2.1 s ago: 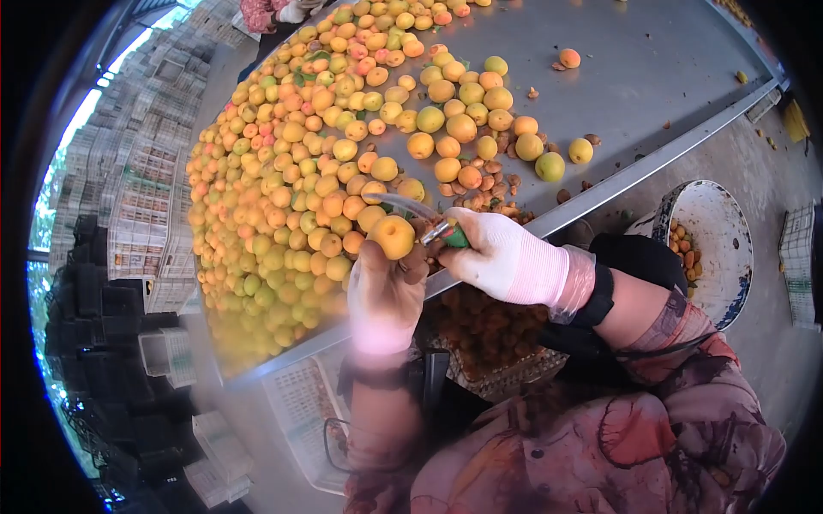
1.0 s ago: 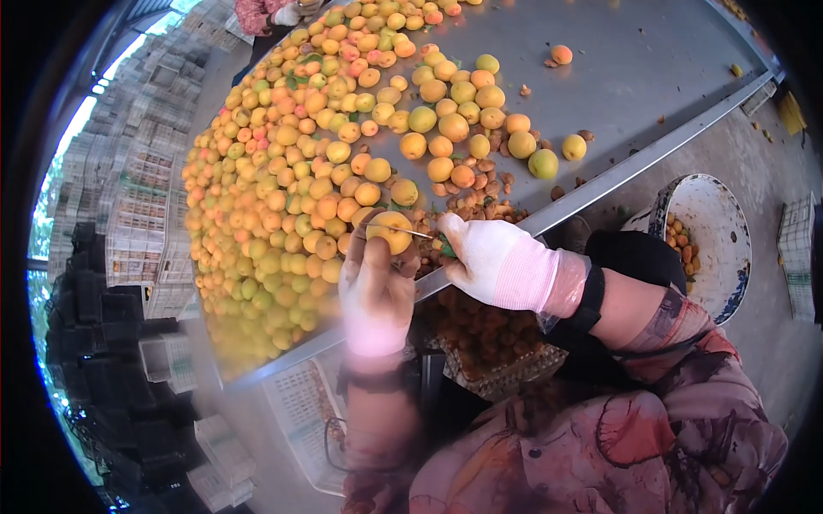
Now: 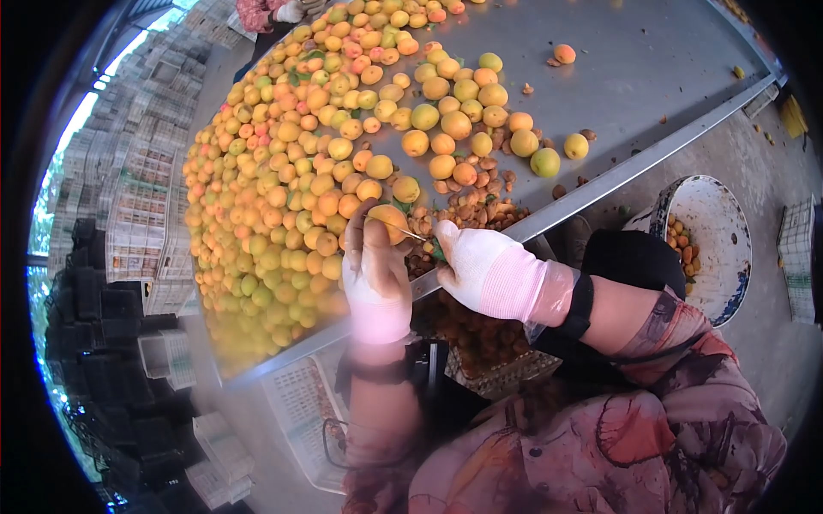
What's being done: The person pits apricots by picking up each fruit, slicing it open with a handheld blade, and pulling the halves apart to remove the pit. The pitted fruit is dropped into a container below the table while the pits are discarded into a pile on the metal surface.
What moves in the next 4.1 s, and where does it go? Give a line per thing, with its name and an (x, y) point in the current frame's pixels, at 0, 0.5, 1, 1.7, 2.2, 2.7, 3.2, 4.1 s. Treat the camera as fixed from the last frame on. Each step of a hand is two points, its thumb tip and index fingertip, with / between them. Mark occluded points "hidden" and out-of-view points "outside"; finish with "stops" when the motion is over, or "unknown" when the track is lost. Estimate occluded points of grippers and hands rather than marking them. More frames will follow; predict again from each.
curved knife with green handle: (426, 240) (423, 255) (412, 219) (437, 205) (461, 147) (403, 225) (467, 150) (424, 170)
yellow-orange apricot: (386, 225) (351, 229) (403, 240) (391, 266) (429, 267) (429, 265) (429, 263) (429, 283)
left hand: (377, 224)/(380, 203) (329, 231)/(359, 209) (398, 231)/(400, 214) (373, 247)/(406, 244) (373, 234)/(431, 234) (440, 250)/(426, 225) (393, 230)/(427, 230) (428, 270)/(434, 250)
right hand: (442, 268)/(451, 242) (447, 274)/(455, 249) (412, 241)/(426, 231) (429, 242)/(422, 241) (438, 179)/(427, 191) (386, 232)/(387, 222) (441, 152)/(446, 176) (425, 196)/(436, 181)

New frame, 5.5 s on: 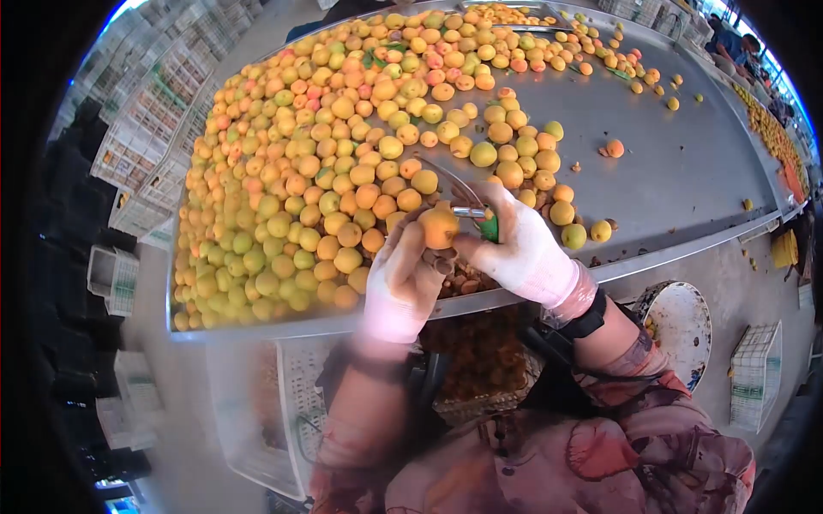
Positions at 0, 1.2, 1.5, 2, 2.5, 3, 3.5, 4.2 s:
curved knife with green handle: (473, 209) (461, 226) (467, 220) (458, 234) (457, 244) (450, 244) (446, 247) (452, 246)
left hand: (429, 231)/(440, 209) (445, 242)/(440, 216) (397, 216)/(431, 203) (398, 220)/(428, 208) (441, 241)/(414, 202) (415, 224)/(416, 209) (420, 226)/(422, 212) (438, 235)/(431, 218)
right hand: (464, 239)/(463, 198) (463, 255)/(465, 245) (473, 273)/(460, 270) (467, 261)/(469, 241) (473, 271)/(470, 239) (461, 277)/(463, 244) stops

